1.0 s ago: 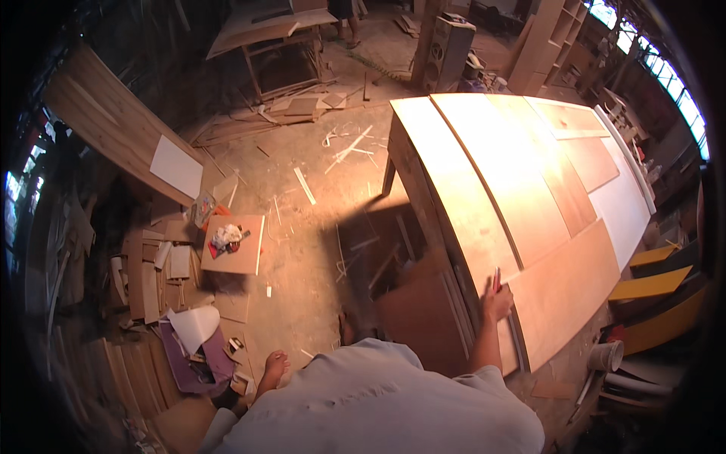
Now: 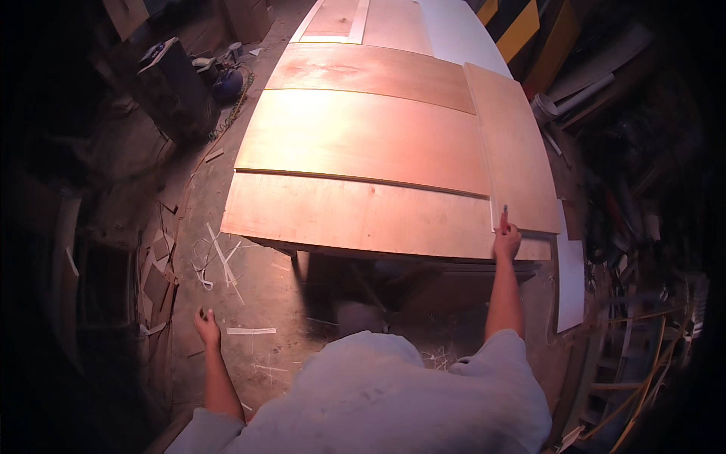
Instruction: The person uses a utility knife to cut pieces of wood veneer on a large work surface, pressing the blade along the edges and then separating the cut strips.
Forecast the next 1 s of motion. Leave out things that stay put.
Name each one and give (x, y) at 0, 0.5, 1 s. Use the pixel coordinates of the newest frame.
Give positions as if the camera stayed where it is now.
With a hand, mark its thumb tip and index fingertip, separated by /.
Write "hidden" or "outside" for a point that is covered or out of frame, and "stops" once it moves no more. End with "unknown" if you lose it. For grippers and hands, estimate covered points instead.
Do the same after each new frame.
red utility knife: (504, 220) (514, 219) (523, 218)
left hand: (209, 310)/(200, 306) (240, 180)/(228, 172) (258, 162)/(239, 160)
right hand: (498, 228)/(507, 225) (510, 199)/(520, 191) (477, 184)/(501, 194)

